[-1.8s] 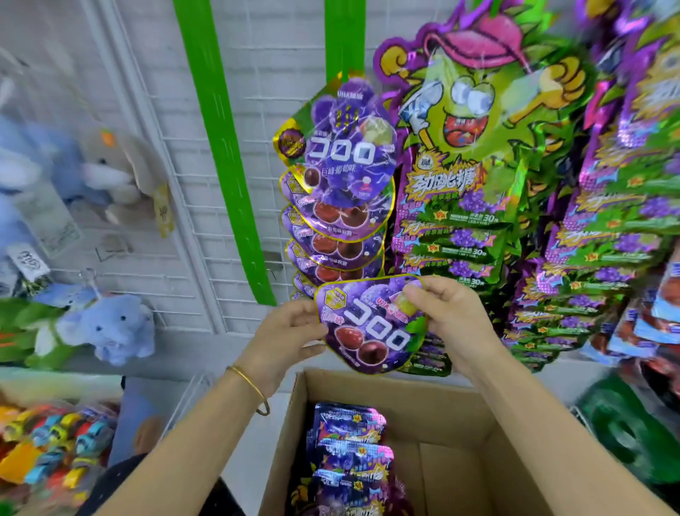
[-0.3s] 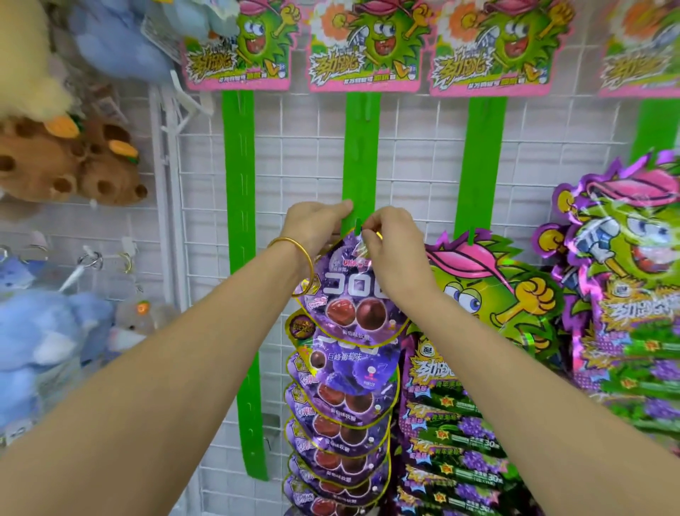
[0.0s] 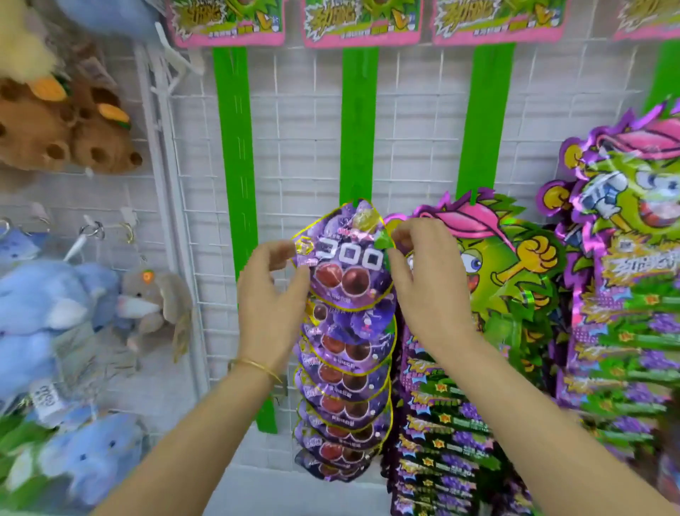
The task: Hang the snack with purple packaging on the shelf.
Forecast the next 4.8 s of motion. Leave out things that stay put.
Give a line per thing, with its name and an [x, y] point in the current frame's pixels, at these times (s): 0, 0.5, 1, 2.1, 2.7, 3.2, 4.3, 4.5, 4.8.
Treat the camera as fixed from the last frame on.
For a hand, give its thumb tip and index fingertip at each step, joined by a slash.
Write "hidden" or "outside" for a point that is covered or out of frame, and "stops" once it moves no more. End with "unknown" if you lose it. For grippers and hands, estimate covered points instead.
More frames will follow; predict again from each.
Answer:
purple grape gummy pouch: hidden outside outside [388, 465] [372, 213] [362, 201] [354, 229] stops
left hand: [314, 265]/[305, 247] outside outside [347, 445]/[346, 444] [346, 135]/[353, 148] [347, 133]/[341, 143] [316, 417]/[314, 385] [331, 507]/[327, 480] outside
right hand: [392, 248]/[392, 236] outside outside [416, 433]/[407, 435] [380, 169]/[378, 152] [380, 155]/[366, 140] [426, 374]/[422, 356] [407, 479]/[400, 460] outside

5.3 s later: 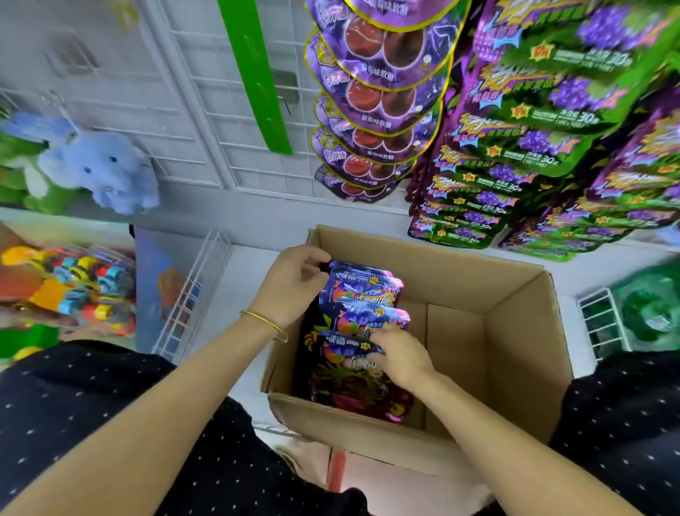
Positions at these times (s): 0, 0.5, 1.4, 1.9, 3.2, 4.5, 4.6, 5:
purple-edged green monster candy packet: [354, 375] [374, 266] [231, 166] [240, 183] [233, 202] [267, 177] stops
purple-edged green monster candy packet: hidden [359, 373] hidden hidden hidden [372, 265] [381, 256] [352, 273]
left hand: [321, 271]/[328, 259] [318, 274]/[320, 272] [246, 77]/[230, 59] [253, 96]/[220, 104] [230, 115]/[208, 139] [319, 237]/[292, 195] [324, 246]/[292, 209] [311, 250]/[301, 247]
right hand: [366, 351]/[375, 347] [442, 266]/[438, 260] [265, 148]/[265, 153] [271, 145]/[273, 157] [251, 156]/[267, 173] [419, 270]/[415, 262] [435, 268]/[423, 256] [404, 300]/[411, 295]

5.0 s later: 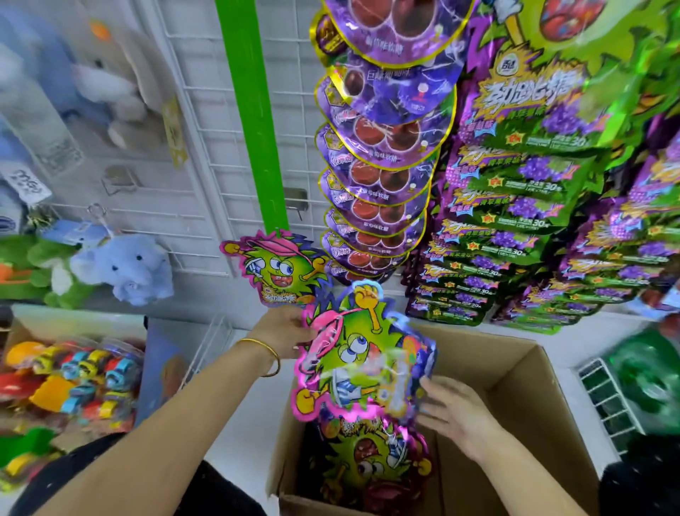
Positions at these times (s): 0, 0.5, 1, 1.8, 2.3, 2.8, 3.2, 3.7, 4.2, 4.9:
purple-edged green monster candy packet: [361, 356] [295, 289] [271, 269] [268, 270] [265, 260] [265, 267] [263, 266] [272, 256] stops
purple-edged green monster candy packet: [370, 457] [370, 457] [370, 457] [370, 457] [370, 457] [370, 457] [370, 457] [370, 457] [364, 458] [382, 348]
left hand: [321, 335]/[312, 333] [281, 228]/[284, 220] [275, 189]/[254, 204] [268, 187]/[254, 206] [262, 187]/[242, 203] [253, 210]/[253, 207] [231, 225]/[244, 197] [287, 290]/[286, 264] [323, 309]/[327, 294] [335, 352]/[332, 352]
right hand: [412, 381]/[417, 376] [311, 246]/[321, 246] [282, 219]/[291, 225] [285, 214]/[296, 223] [277, 202]/[295, 212] [276, 218]/[290, 223] [282, 225]/[285, 225] [366, 341]/[354, 330] [362, 401]/[373, 387] [432, 367]/[436, 370]

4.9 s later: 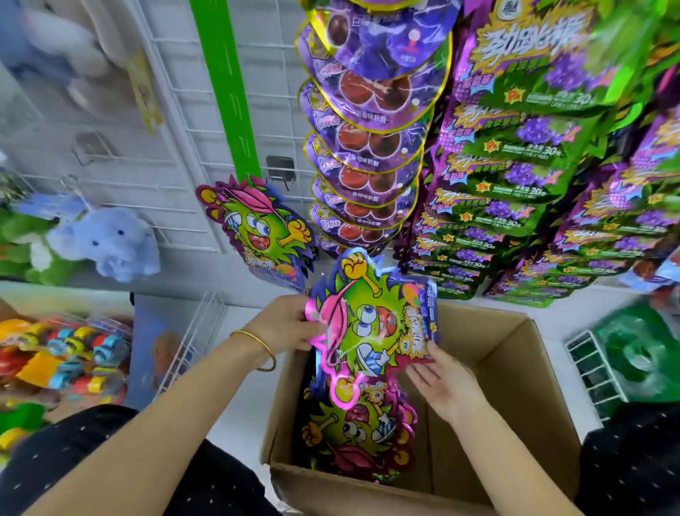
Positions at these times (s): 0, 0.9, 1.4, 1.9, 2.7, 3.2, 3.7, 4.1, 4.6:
purple-edged green monster candy packet: [372, 322] [236, 208] [229, 201] [238, 208] [252, 204] [252, 204] [252, 204] [252, 204] hidden
purple-edged green monster candy packet: [359, 423] hidden hidden hidden [356, 420] [377, 323] [328, 336] [288, 284] [243, 185]
left hand: [325, 327]/[321, 327] [243, 106]/[229, 130] [236, 106]/[211, 126] [223, 161]/[209, 132] [312, 282]/[314, 272] [330, 322]/[296, 290] [319, 299]/[300, 304] [249, 178]/[242, 163] [229, 72]/[209, 91]
right hand: [423, 341]/[427, 344] [244, 149]/[251, 141] [250, 132]/[264, 132] [266, 174]/[264, 146] [366, 379]/[375, 349] [430, 331]/[419, 327] [403, 315]/[425, 286] [288, 223]/[291, 208] [246, 118]/[230, 111]

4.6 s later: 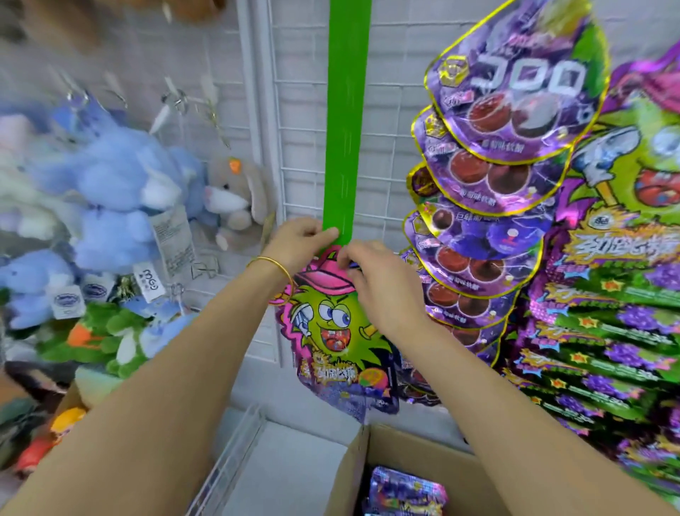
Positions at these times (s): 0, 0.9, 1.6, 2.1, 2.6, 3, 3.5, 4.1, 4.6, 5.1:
purple-edged green monster candy packet: hidden hidden outside outside [458, 504] [398, 491] [343, 342] [330, 279] [328, 298] [325, 286]
left hand: [338, 230]/[322, 245] [313, 269]/[309, 237] [381, 433]/[390, 421] [382, 437]/[389, 422] [403, 510]/[373, 490] [389, 436]/[381, 444] [330, 192]/[315, 201] [343, 178]/[338, 198] [340, 194]/[330, 222] [354, 356]/[358, 331]
right hand: [349, 269]/[337, 262] [369, 297]/[354, 275] outside/[445, 515] outside outside [458, 463]/[470, 416] [361, 267]/[360, 263] [360, 205]/[358, 199] [360, 231]/[364, 230] [439, 415]/[427, 396]

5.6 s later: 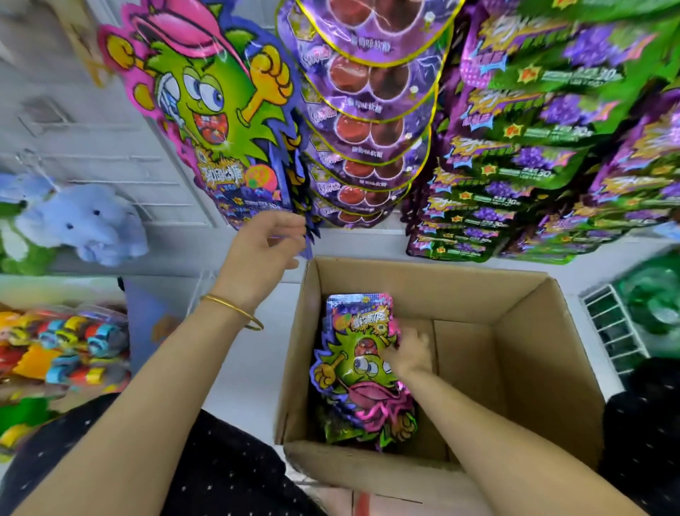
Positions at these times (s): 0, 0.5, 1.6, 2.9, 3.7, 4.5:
purple-edged green monster candy packet: [361, 360] [356, 382] [399, 297] outside [189, 65] [184, 52]
left hand: [296, 236]/[305, 220] [306, 241]/[315, 226] [332, 298]/[323, 298] outside outside [297, 245]/[303, 219]
right hand: [377, 349]/[395, 338] [350, 355]/[369, 346] [450, 295]/[414, 286] outside outside [386, 321]/[384, 314]

